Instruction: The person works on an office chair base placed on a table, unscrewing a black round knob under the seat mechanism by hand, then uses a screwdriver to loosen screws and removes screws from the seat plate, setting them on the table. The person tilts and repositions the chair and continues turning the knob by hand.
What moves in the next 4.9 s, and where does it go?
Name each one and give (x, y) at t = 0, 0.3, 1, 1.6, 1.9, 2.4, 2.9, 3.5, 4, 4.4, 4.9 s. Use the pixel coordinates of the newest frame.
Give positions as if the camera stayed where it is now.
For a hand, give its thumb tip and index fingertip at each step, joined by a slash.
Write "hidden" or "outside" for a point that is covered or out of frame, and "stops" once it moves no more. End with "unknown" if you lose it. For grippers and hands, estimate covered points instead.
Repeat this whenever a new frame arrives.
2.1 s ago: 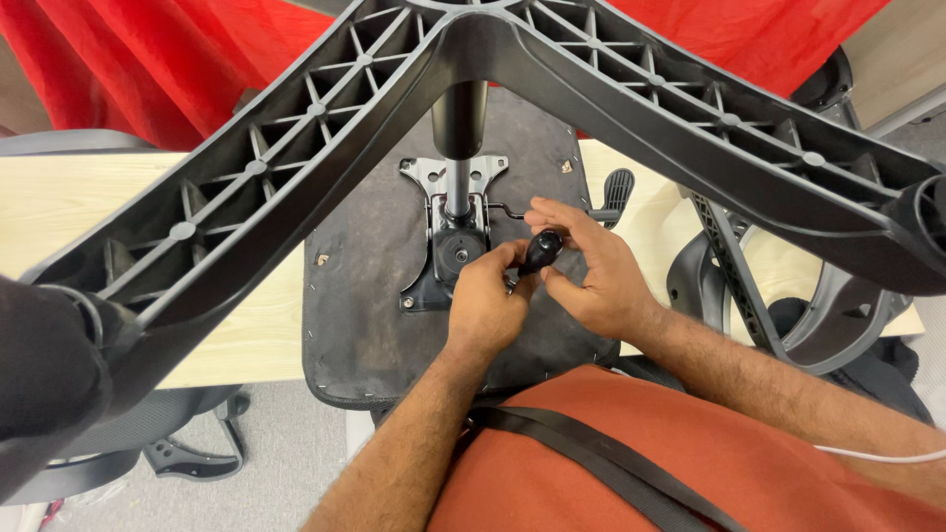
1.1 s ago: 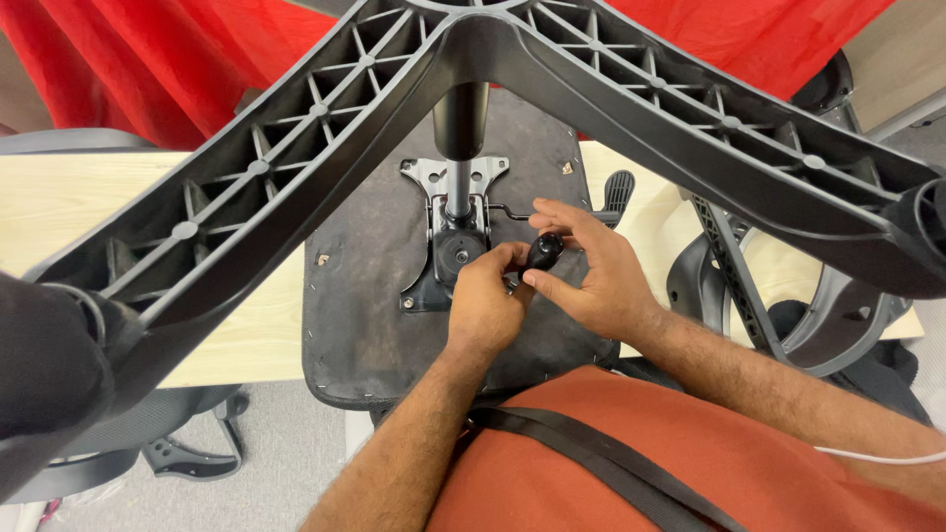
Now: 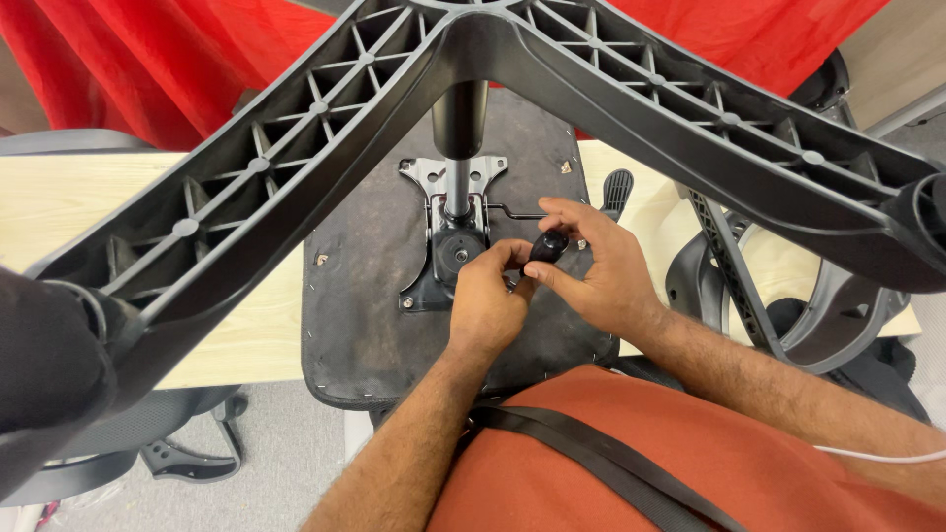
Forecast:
left hand: (536, 274)/(533, 252) (540, 277)/(534, 242) (538, 276)/(531, 246) (547, 268)/(558, 225) (551, 268)/(543, 232) (552, 261)/(555, 208) (547, 253)/(548, 213) (563, 268)/(541, 228) (550, 264)/(554, 222) (559, 270)/(543, 236) (547, 261)/(559, 226)
right hand: (533, 271)/(543, 204) (541, 267)/(537, 211) (530, 272)/(535, 214) (538, 278)/(530, 245) (538, 284)/(535, 252) (538, 273)/(527, 253) (533, 276)/(535, 241) (541, 279)/(530, 256) (538, 281)/(529, 253) (543, 278)/(534, 243) (540, 270)/(531, 242)

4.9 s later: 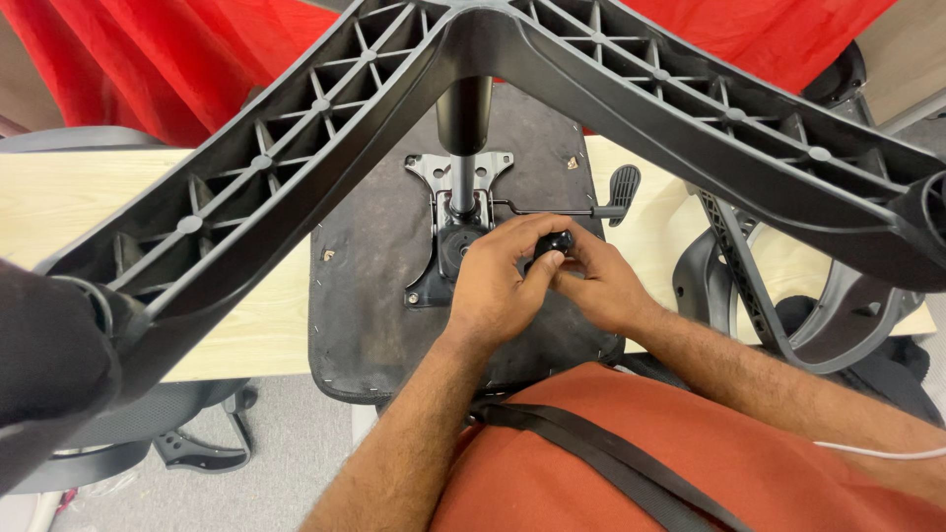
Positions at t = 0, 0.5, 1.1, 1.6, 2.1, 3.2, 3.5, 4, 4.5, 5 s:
left hand: (553, 258)/(565, 223) (567, 266)/(547, 238) (559, 258)/(564, 218) (576, 271)/(555, 239) (559, 257)/(570, 211) (558, 260)/(572, 217) (555, 259)/(564, 221) (572, 267)/(559, 202) (560, 266)/(561, 219) (568, 263)/(557, 211)
right hand: (545, 267)/(537, 240) (545, 276)/(542, 245) (543, 271)/(537, 246) (547, 279)/(538, 253) (546, 275)/(540, 260) (546, 274)/(536, 257) (544, 280)/(542, 248) (549, 275)/(535, 255) stops

